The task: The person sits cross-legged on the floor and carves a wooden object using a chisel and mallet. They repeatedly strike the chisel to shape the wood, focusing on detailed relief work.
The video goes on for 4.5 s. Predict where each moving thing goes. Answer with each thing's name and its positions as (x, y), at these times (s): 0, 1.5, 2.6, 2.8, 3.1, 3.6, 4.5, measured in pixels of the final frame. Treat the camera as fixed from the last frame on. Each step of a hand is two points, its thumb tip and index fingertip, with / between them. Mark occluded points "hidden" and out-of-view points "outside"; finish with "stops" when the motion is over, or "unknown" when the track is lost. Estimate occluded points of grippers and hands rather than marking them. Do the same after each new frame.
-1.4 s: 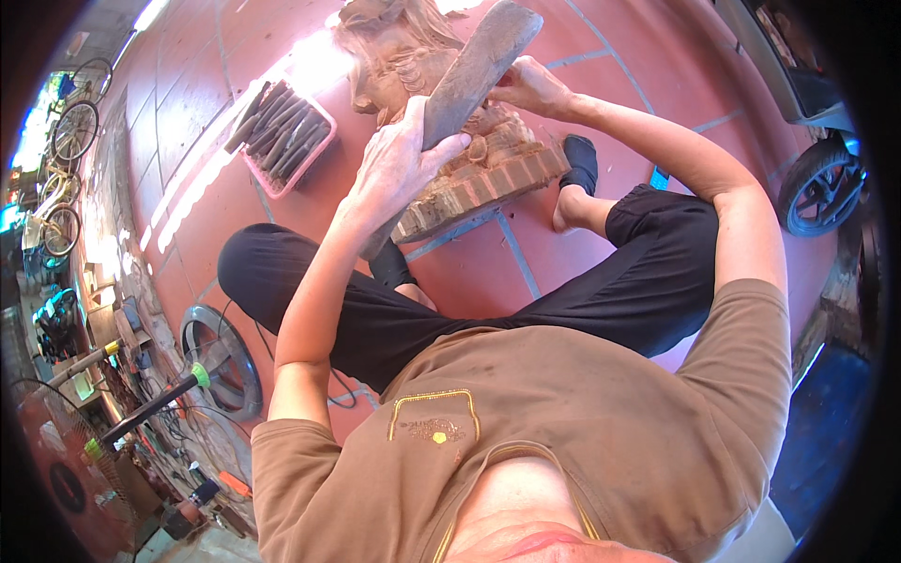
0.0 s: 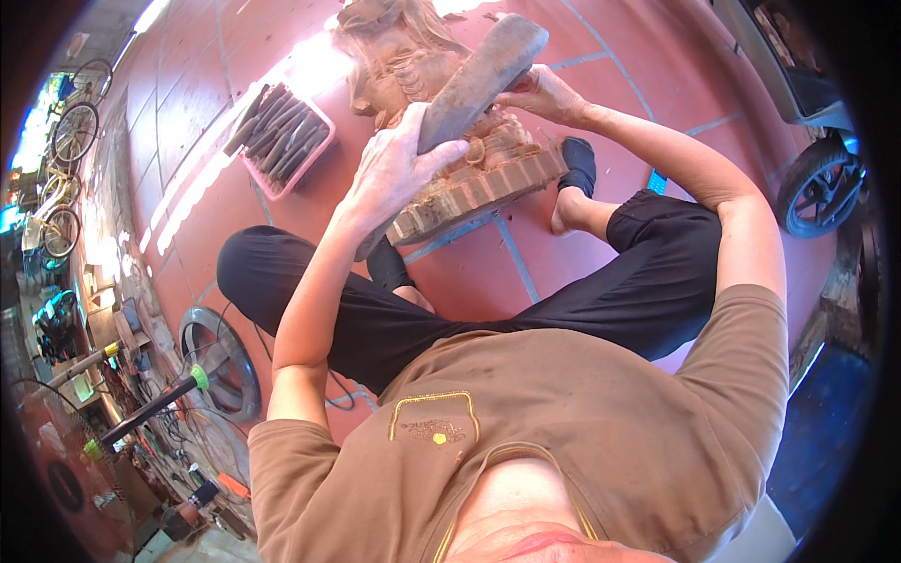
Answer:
long flat wooden mallet: (449, 118) (462, 110) (459, 106) (462, 120) (456, 109) (414, 110) (405, 111)
left hand: (464, 144)/(431, 115) (481, 143)/(450, 106) (480, 140)/(449, 104) (475, 150)/(449, 114) (475, 139)/(445, 98) (431, 134)/(408, 113) (425, 121)/(417, 115)
right hand: (496, 95)/(492, 91) (502, 103)/(493, 93) (500, 107)/(499, 97) (493, 105)/(492, 93) (494, 106)/(495, 95) (520, 100)/(520, 96) (501, 96)/(495, 84)

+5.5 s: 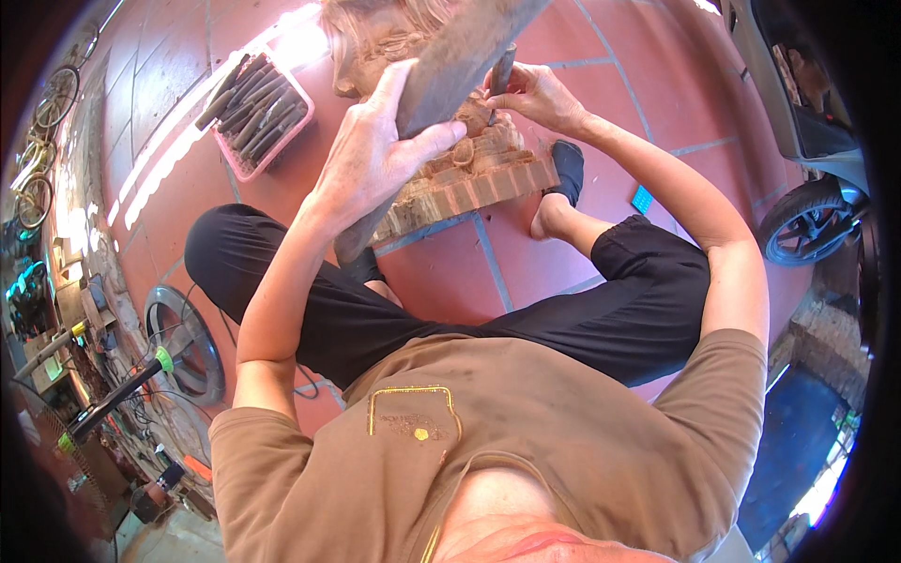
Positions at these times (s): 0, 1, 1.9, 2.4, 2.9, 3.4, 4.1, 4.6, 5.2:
long flat wooden mallet: (429, 96) (416, 107) (444, 115) (448, 114) (447, 103) (451, 108) (437, 107) (473, 110) (465, 115)
wood-handled carving chisel: (500, 80) (526, 67) (511, 89) (519, 92) (526, 80) (515, 87) (537, 86) (530, 94) (532, 93)
left hand: (460, 128)/(425, 68) (441, 132)/(414, 94) (466, 136)/(435, 95) (468, 138)/(438, 96) (475, 129)/(445, 86) (475, 134)/(447, 87) (461, 128)/(430, 89) (494, 141)/(468, 90) (483, 141)/(456, 96)
right hand: (488, 104)/(486, 88) (510, 82)/(512, 74) (502, 100)/(500, 87) (513, 91)/(514, 83) (509, 97)/(514, 87) (499, 96)/(508, 87) (520, 98)/(523, 93) stops

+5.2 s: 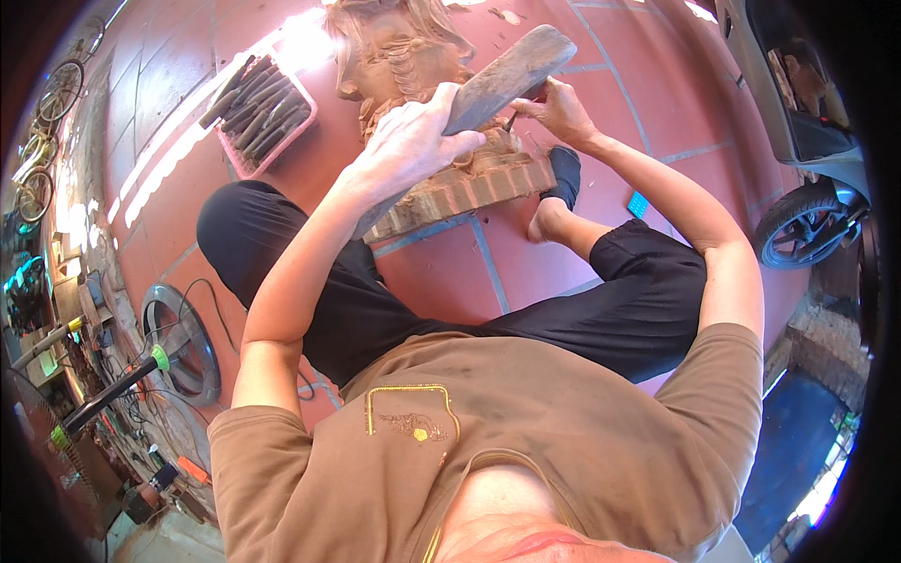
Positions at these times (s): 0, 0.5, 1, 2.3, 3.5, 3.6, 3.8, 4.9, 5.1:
long flat wooden mallet: (462, 115) (405, 116) (411, 108) (425, 109) (428, 97) (429, 90) (429, 111) (418, 120) (410, 107)
wood-handled carving chisel: (528, 96) (518, 78) (505, 83) (491, 85) (498, 80) (498, 80) (497, 85) (483, 96) (483, 90)
left hand: (479, 140)/(454, 97) (430, 133)/(410, 110) (443, 134)/(414, 85) (443, 138)/(417, 104) (458, 123)/(429, 84) (464, 114)/(434, 78) (448, 129)/(420, 96) (437, 139)/(410, 98) (437, 131)/(409, 88)
right hand: (509, 100)/(518, 95) (499, 94)/(498, 87) (492, 102)/(489, 91) (484, 103)/(488, 92) (487, 101)/(488, 89) (485, 101)/(487, 90) (486, 102)/(485, 89) (478, 115)/(473, 102) (477, 115)/(472, 101)

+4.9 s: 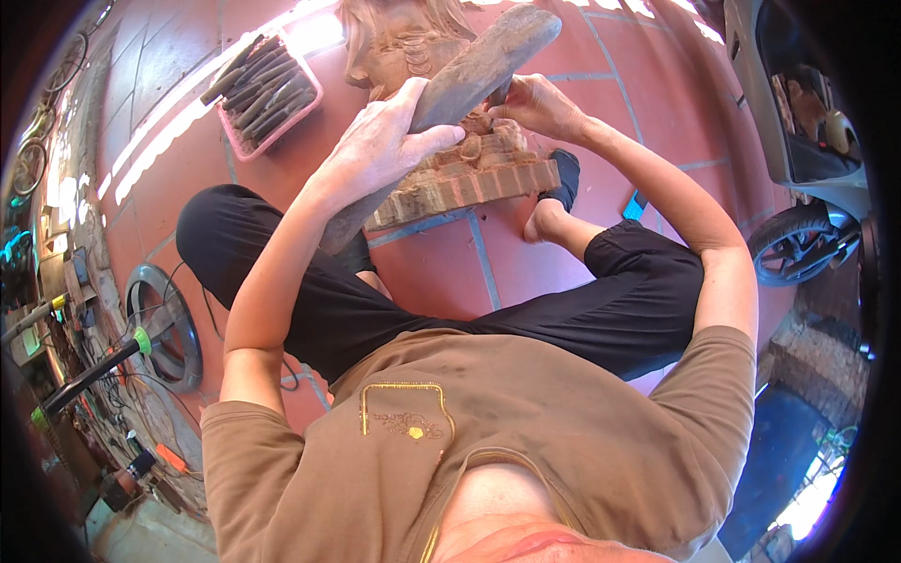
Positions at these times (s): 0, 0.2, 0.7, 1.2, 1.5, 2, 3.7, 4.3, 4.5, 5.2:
long flat wooden mallet: (436, 110) (433, 95) (427, 106) (427, 103) (428, 105) (435, 110) (435, 114) (369, 90) (337, 89) (343, 75)
wood-handled carving chisel: (497, 94) (498, 89) (514, 82) (513, 81) (509, 84) (507, 90) (495, 97) (521, 74) (529, 59) (458, 42)
left hand: (456, 130)/(430, 88) (460, 121)/(432, 77) (449, 131)/(423, 90) (448, 127)/(422, 83) (452, 129)/(427, 83) (456, 128)/(429, 88) (456, 130)/(428, 89) (392, 101)/(394, 87) (369, 88)/(368, 76) (385, 62)/(367, 65)
right hand: (490, 113)/(486, 99) (490, 113)/(485, 99) (502, 97)/(496, 88) (501, 93)/(498, 84) (499, 102)/(493, 90) (497, 103)/(493, 90) (487, 114)/(487, 100) (506, 89)/(505, 80) (514, 67)/(512, 62) (446, 55)/(448, 50)

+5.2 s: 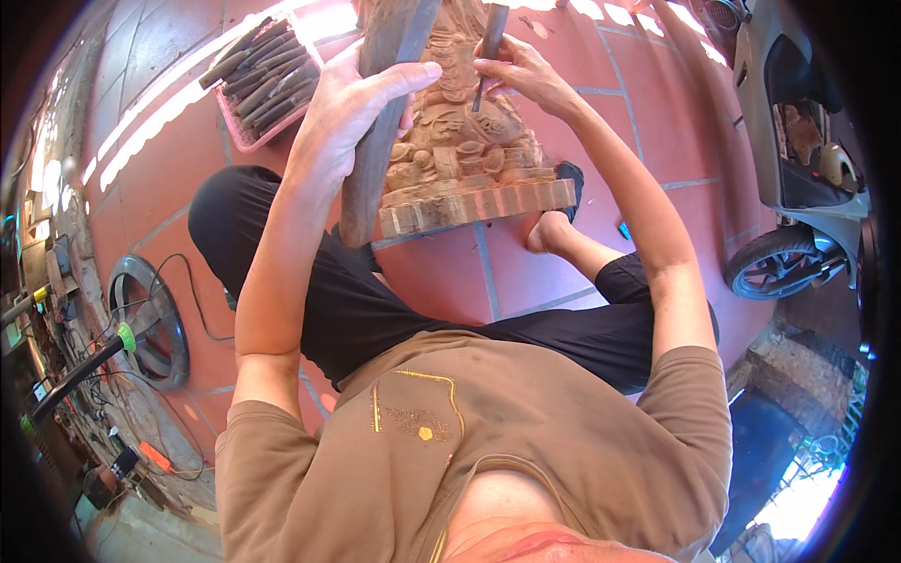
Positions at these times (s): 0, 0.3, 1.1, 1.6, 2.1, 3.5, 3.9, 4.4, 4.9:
long flat wooden mallet: (389, 77) (402, 49) (398, 39) (390, 34) (396, 42) (394, 81) (389, 91) (403, 88) (427, 89)
wood-handled carving chisel: (489, 51) (493, 56) (476, 46) (450, 41) (446, 42) (478, 68) (521, 68) (515, 74) (497, 79)
left hand: (440, 71)/(414, 69) (453, 53)/(429, 52) (433, 51)/(416, 44) (416, 53)/(406, 34) (414, 65)/(405, 42) (419, 117)/(409, 84) (428, 117)/(405, 86) (437, 117)/(409, 89) (459, 128)/(426, 81)
right hand: (476, 63)/(475, 57) (479, 68)/(478, 59) (468, 77)/(477, 65) (449, 75)/(455, 51) (447, 80)/(454, 56) (477, 89)/(468, 72) (505, 78)/(504, 72) (499, 82)/(499, 72) (485, 92)/(488, 76)

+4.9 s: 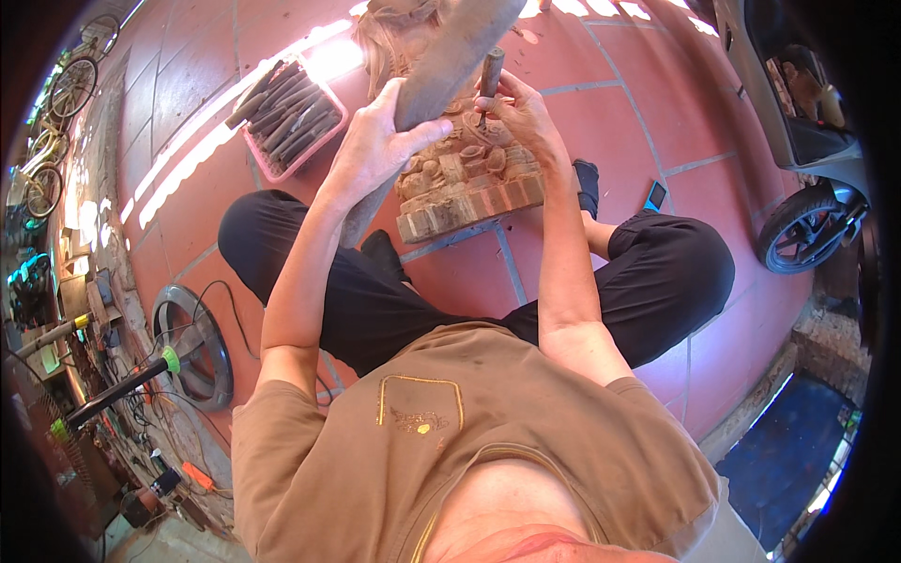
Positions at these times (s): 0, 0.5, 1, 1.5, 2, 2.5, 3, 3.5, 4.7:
long flat wooden mallet: (418, 101) (426, 112) (419, 80) (408, 72) (411, 54) (427, 61) (433, 59) stops
wood-handled carving chisel: (487, 86) (492, 90) (484, 89) (483, 90) (507, 82) (495, 88) (506, 86) (513, 85) (538, 87)
left hand: (449, 130)/(419, 96) (459, 133)/(426, 93) (452, 93)/(432, 41) (440, 95)/(434, 36) (443, 77)/(436, 11) (455, 85)/(452, 25) (477, 86)/(472, 23) (462, 85)/(454, 16) (458, 84)/(453, 21)
right hand: (478, 100)/(479, 84) (479, 100)/(481, 88) (472, 101)/(476, 87) (476, 99)/(479, 85) (490, 93)/(493, 80) (481, 97)/(484, 84) (490, 95)/(496, 82) (496, 94)/(502, 81) (517, 92)/(526, 81)

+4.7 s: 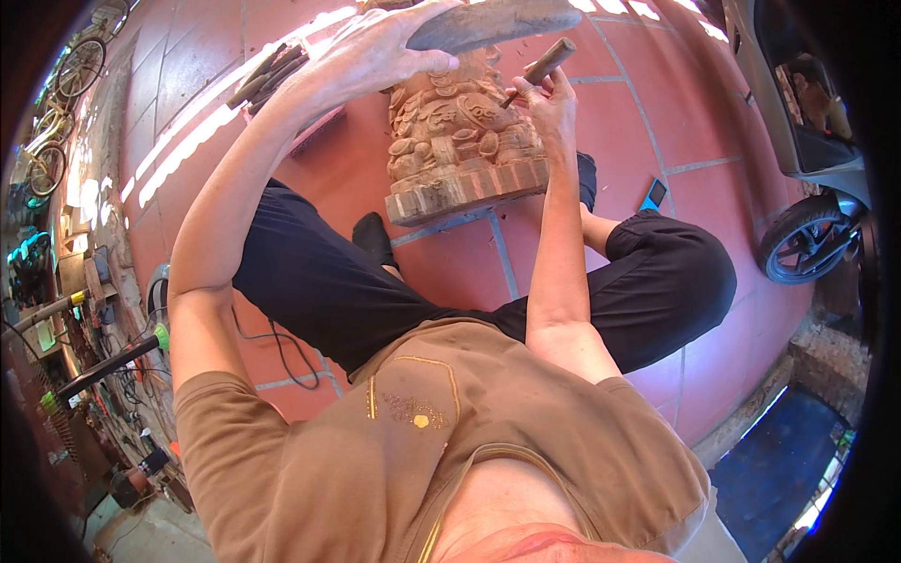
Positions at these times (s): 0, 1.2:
long flat wooden mallet: (425, 39) (462, 47)
left hand: (447, 63)/(446, 2) (497, 81)/(504, 11)
right hand: (514, 78)/(523, 68) (503, 93)/(513, 77)

